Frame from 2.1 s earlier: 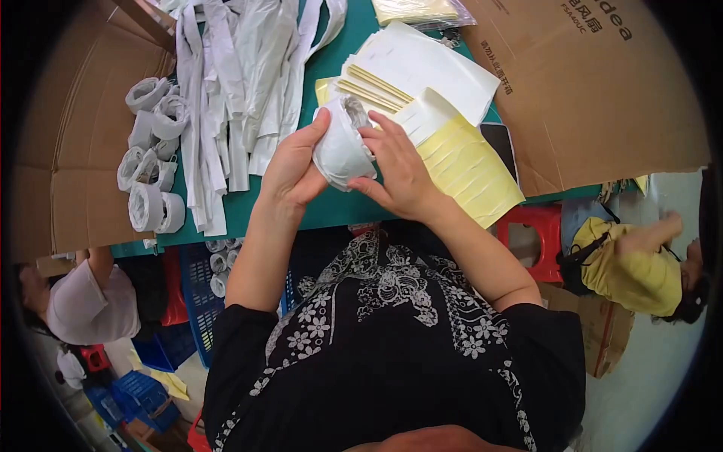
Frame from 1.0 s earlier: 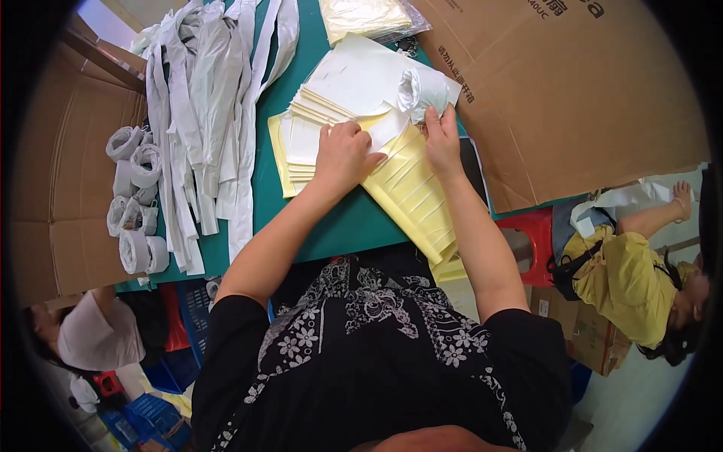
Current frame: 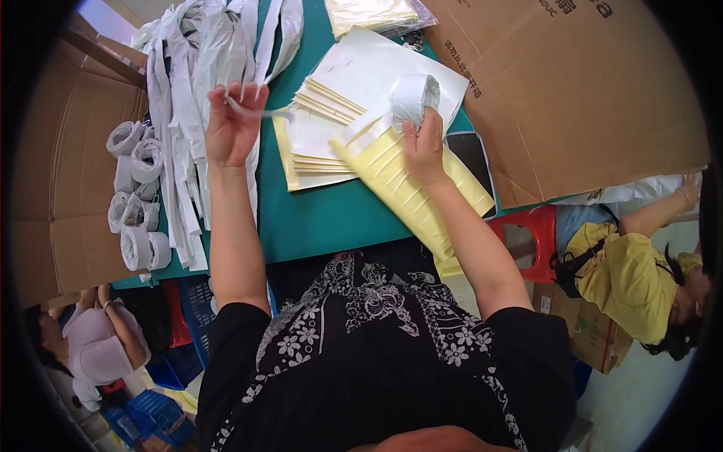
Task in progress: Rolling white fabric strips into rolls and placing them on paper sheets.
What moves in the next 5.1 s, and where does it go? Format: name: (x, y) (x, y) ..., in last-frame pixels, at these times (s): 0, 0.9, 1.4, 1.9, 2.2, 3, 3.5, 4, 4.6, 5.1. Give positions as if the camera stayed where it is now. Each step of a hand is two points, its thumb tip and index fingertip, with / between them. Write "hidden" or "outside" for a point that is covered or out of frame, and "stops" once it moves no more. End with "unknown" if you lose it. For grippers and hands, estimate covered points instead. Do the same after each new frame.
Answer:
white wrapped fabric strip roll: (415, 99) (326, 140) (310, 140) (282, 158) (275, 169) (297, 170) (310, 217) (312, 219) (300, 217) (292, 231)
yellow sticker backing sheet: (404, 186) (428, 130) stops
white sticker strip: (251, 110) (315, 176) (286, 177) (283, 167) (280, 160) (308, 182) (318, 233) (321, 223) (312, 210) hidden
left hand: (207, 97)/(220, 93) (330, 169)/(326, 189) (303, 167)/(279, 172) (308, 199)/(311, 166) (287, 228)/(302, 146) (301, 196)/(301, 190) (312, 238)/(314, 223) (312, 242)/(314, 238) (294, 229)/(301, 223) (281, 224)/(288, 211)
right hand: (405, 123)/(420, 105) (352, 168)/(349, 133) (323, 173)/(331, 146) (321, 189)/(306, 165) (298, 215)/(299, 179) (319, 202)/(309, 179) (330, 229)/(321, 215) (332, 223)/(323, 213) (310, 188)/(306, 190) (304, 182)/(302, 190)

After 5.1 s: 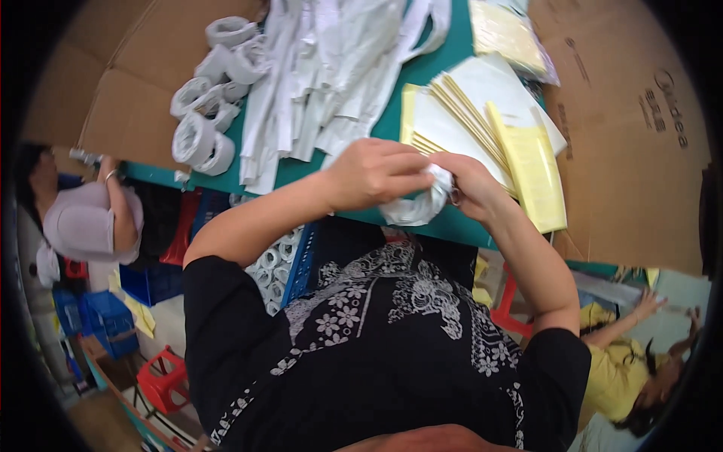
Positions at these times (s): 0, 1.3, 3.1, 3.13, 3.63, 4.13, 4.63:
white wrapped fabric strip roll: (418, 195) (183, 88) stops
white wrapped fabric strip: (371, 99) (381, 118) (383, 134) (383, 133) (368, 122) (366, 130) (370, 131)
left hand: (408, 184)/(425, 177) (368, 181)/(354, 155) (353, 234)/(340, 224) (354, 233)/(341, 221) (324, 201)/(327, 197) (327, 222)/(330, 224) (310, 235)/(306, 223)
right hand: (433, 159)/(424, 166) (388, 141)/(378, 152) (411, 98)/(385, 101) (411, 98)/(385, 100) (389, 92)/(377, 96) (388, 94)/(382, 99) (392, 88)/(384, 95)

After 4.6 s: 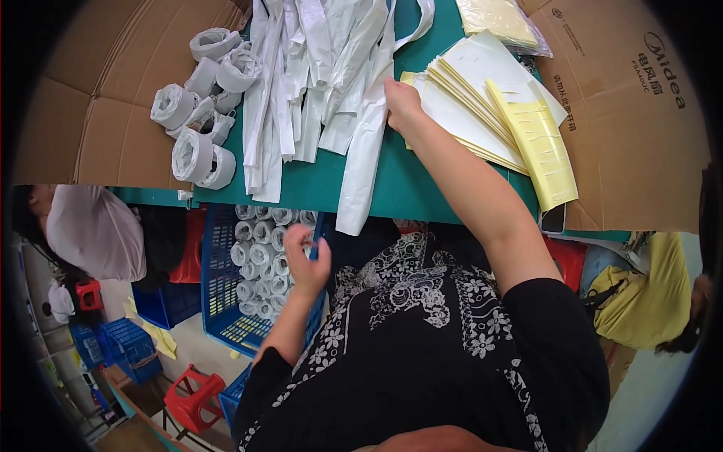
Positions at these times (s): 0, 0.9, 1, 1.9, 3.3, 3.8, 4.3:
white wrapped fabric strip: (371, 124) (386, 153) (388, 162) (413, 155) (415, 139) (419, 160) (440, 163)
left hand: (323, 238)/(317, 226) (385, 151)/(394, 153) (387, 145)/(397, 149) (414, 190)/(416, 175) (417, 174)/(416, 155) (412, 177)/(418, 177) (435, 165)/(441, 164)
right hand: (386, 78)/(379, 86) (399, 122)/(391, 131) (403, 146)/(397, 148) (424, 146)/(407, 126) (416, 143)/(402, 140) (415, 149)/(412, 115) (452, 149)/(456, 137)

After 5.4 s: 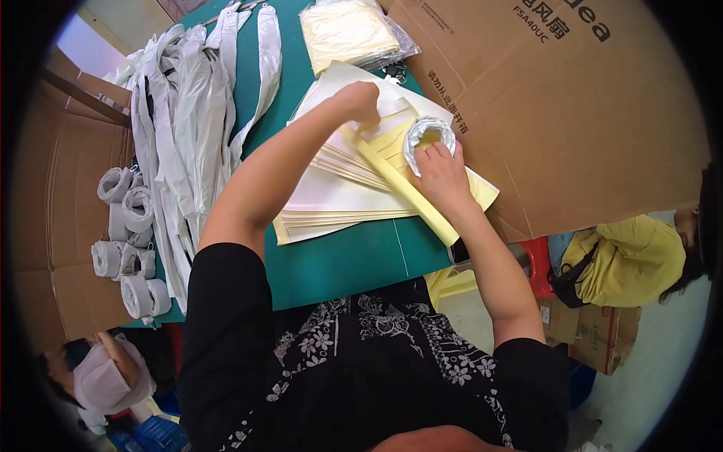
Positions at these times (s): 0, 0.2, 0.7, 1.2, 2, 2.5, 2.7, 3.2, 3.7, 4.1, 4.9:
white wrapped fabric strip: (429, 145) (428, 146) (394, 118) (302, 183) (262, 219) (260, 215) (259, 223) (252, 222) (238, 237) (241, 212) (261, 216)
white sticker strip: (384, 118) (383, 115) (295, 191) (291, 221) (274, 216) (263, 213) (263, 225) (256, 219) (241, 226) (243, 213) (262, 216)
left hand: (370, 118)/(366, 109) (375, 111)/(372, 110) (295, 142)/(303, 148) (309, 213)/(304, 226) (268, 269)/(276, 215) (255, 263)/(254, 208) (247, 268)/(261, 211) (248, 270)/(261, 218) (238, 277)/(243, 214) (244, 247)/(242, 209) (255, 234)/(248, 227)
right hand: (410, 169)/(420, 159) (409, 170)/(418, 160) (396, 144)/(396, 121) (315, 218)/(312, 190) (285, 264)/(287, 223) (275, 267)/(285, 226) (271, 278)/(275, 235) (269, 269)/(262, 238) (251, 278)/(238, 259) (255, 260)/(245, 240) (286, 249)/(275, 226)

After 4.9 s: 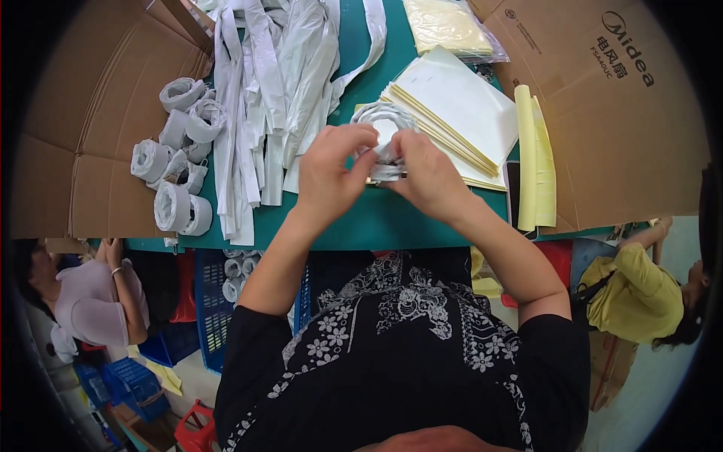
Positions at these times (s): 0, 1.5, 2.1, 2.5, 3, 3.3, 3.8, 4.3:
white wrapped fabric strip: (382, 138) (391, 136) (411, 188) (404, 187) (385, 218) (263, 109) (201, 112) (159, 117)
white sticker strip: (383, 138) (394, 163) (402, 189) (392, 189) hidden hidden hidden hidden
left hand: (373, 151)/(370, 142) (391, 159)/(398, 148) (389, 198)/(406, 186) (388, 205)/(402, 190) (368, 208)/(370, 198) (248, 110)/(249, 93) (183, 81)/(176, 75) (389, 190)/(383, 183)
right hand: (388, 180)/(393, 150) (401, 162)/(395, 147) (408, 181)/(402, 186) (403, 178)/(398, 188) (384, 178)/(372, 191) (407, 142)/(392, 143) (456, 148)/(455, 131) (457, 132)/(457, 124)

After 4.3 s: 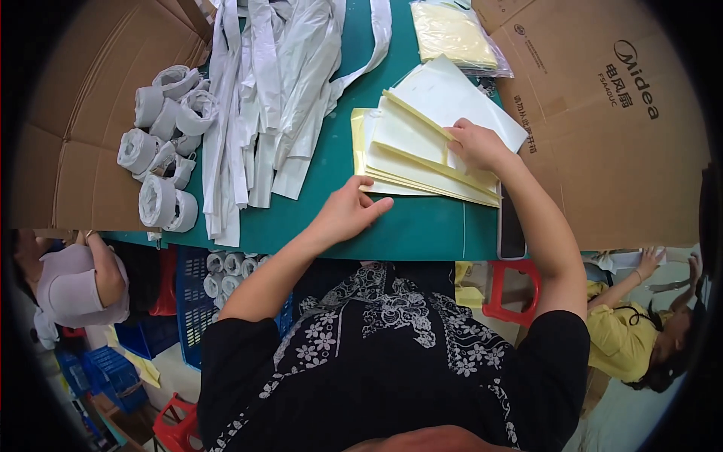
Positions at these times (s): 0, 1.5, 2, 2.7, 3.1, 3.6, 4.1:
white wrapped fabric strip: hidden (317, 52) (351, 112) (386, 167) (376, 181) (374, 185) (378, 198)
stack of white sticker sheets: (435, 133) (490, 143) stops
left hand: (380, 200)/(374, 192) (331, 89)/(314, 75) (359, 140)/(369, 146) (370, 230)/(372, 209) (382, 234)/(373, 232) (357, 245)/(367, 232) (373, 264)/(388, 259)
right hand: (453, 145)/(453, 137) (521, 139)/(528, 125) (360, 91)/(347, 106) (390, 136)/(373, 139) (380, 147)/(369, 158) (370, 155)/(369, 159) (370, 164)/(370, 164)

